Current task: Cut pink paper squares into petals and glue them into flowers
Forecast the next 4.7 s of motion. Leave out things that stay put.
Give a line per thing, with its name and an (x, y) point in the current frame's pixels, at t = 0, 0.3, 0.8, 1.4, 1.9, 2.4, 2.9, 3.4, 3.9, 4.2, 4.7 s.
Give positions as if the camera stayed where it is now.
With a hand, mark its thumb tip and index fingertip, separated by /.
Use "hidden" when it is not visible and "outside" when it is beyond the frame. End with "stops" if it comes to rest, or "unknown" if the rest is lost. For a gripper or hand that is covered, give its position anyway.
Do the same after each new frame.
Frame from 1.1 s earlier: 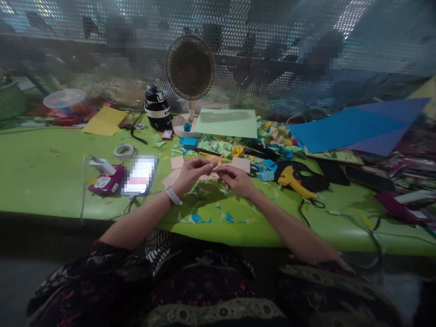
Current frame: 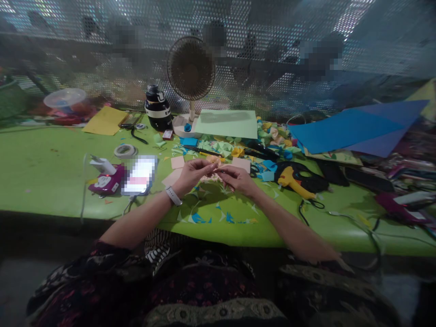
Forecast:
left hand: (217, 165)/(213, 170) (217, 166)/(216, 168) (218, 165)/(213, 171) (216, 163)/(212, 168) (212, 160)/(209, 165) (214, 162)/(211, 165) (208, 155)/(205, 160) (213, 162)/(210, 166) (220, 173)/(215, 177) (222, 178)/(217, 181) (222, 179)/(218, 182)
right hand: (217, 175)/(214, 173) (218, 172)/(217, 170) (219, 171)/(216, 174) (219, 171)/(217, 176) (217, 173)/(219, 173) (217, 174)/(218, 173) (221, 171)/(222, 171) (239, 166)/(237, 163) (233, 165)/(229, 157) (227, 175)/(218, 166) (225, 176)/(213, 173)

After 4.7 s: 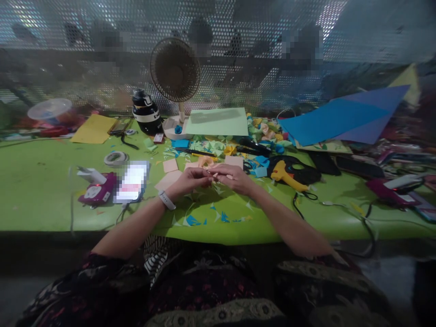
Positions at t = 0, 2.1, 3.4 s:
left hand: (213, 179)/(211, 183) (207, 168)/(204, 170) (203, 162)/(200, 165)
right hand: (217, 176)/(205, 174) (213, 257)/(214, 265) (255, 132)/(252, 137)

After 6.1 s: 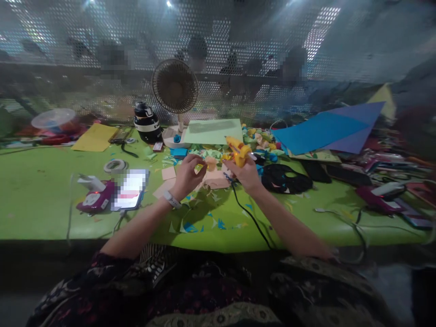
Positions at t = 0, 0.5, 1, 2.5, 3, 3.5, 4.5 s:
yellow hot glue gun: (237, 151) (231, 158) (233, 159) hidden (221, 166) stops
left hand: (205, 166)/(205, 167) (210, 170)/(209, 171) (212, 172)/(209, 174) (205, 166)/(204, 165) stops

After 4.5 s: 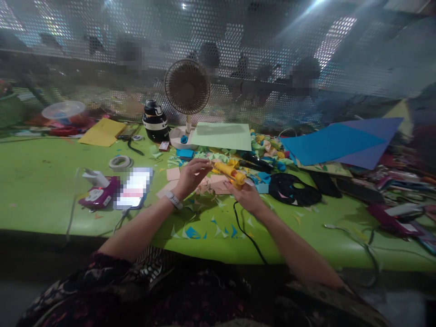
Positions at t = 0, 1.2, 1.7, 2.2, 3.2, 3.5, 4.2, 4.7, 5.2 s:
pink paper flower: (212, 164) (211, 163) (211, 163) (220, 169) (224, 171) (223, 174) (220, 169) stops
yellow hot glue gun: (230, 173) (282, 189) stops
left hand: (211, 170)/(211, 168) (208, 167)/(206, 169) (211, 166)/(207, 169) (217, 175)/(214, 172) (223, 178)/(218, 174) (223, 180)/(216, 176) (220, 175)/(214, 173) stops
right hand: (223, 183)/(222, 178) (279, 185)/(282, 183) (219, 196)/(214, 198) (222, 185)/(223, 183) (220, 184)/(223, 176) (219, 186)/(221, 178) (217, 183)/(219, 182) stops

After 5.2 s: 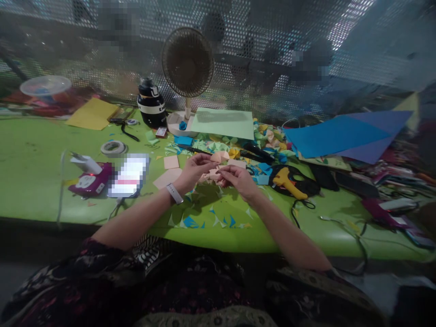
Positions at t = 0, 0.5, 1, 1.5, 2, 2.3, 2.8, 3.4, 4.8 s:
right hand: (218, 172)/(219, 172) (221, 169)/(223, 174) (221, 168)/(222, 173) (221, 169)/(223, 172) (222, 170)/(223, 172) (222, 170)/(221, 170) (222, 170)/(225, 176) (222, 171)/(228, 178) (225, 167)/(226, 169)

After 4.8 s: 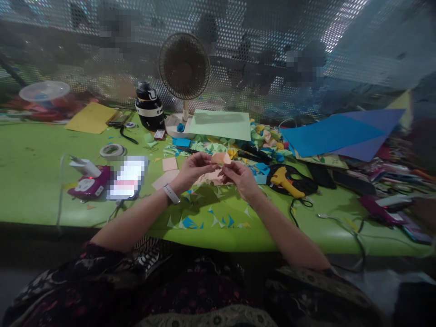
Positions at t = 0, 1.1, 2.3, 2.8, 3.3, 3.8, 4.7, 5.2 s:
left hand: (218, 168)/(211, 162) (219, 169)/(216, 171) stops

